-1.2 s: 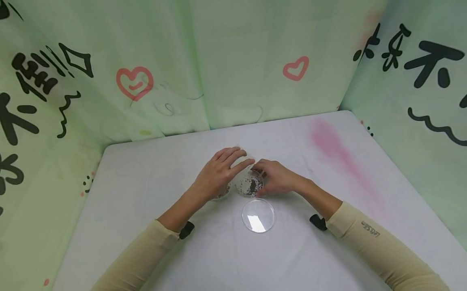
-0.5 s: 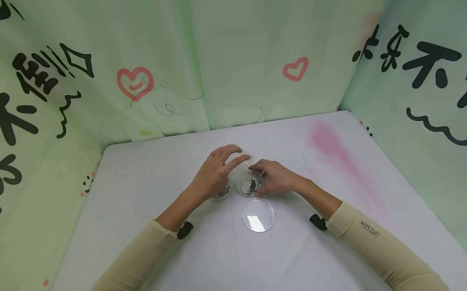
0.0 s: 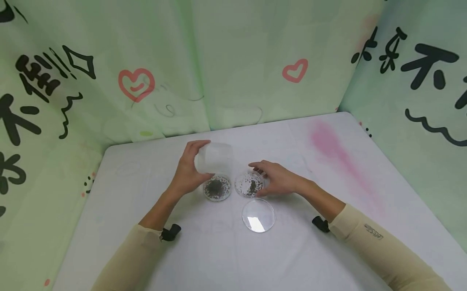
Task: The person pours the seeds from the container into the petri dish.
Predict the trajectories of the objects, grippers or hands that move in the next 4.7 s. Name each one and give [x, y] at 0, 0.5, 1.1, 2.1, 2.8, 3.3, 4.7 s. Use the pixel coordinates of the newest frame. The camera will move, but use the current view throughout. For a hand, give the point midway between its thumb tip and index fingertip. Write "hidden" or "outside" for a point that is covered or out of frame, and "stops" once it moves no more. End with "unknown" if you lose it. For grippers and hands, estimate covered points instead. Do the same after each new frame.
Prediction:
clear plastic container: [215, 158] [181, 165] [176, 170] stops
clear round petri dish lid: [258, 216] [258, 216] [258, 216] [260, 214] [284, 196] [289, 188] [287, 182]
left hand: [218, 158] [185, 161] [179, 165] [180, 154] [244, 175] [256, 181] unknown
right hand: [259, 179] [267, 192] [265, 212] [270, 211] [285, 194] [292, 180] [291, 174]

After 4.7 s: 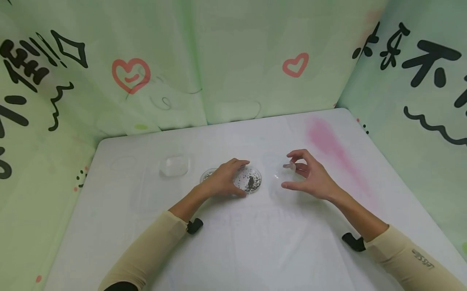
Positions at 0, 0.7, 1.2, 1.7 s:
clear round petri dish lid: [285, 178] [279, 174] [257, 178] [246, 178]
right hand: [290, 170] [279, 172] [263, 181] [251, 182]

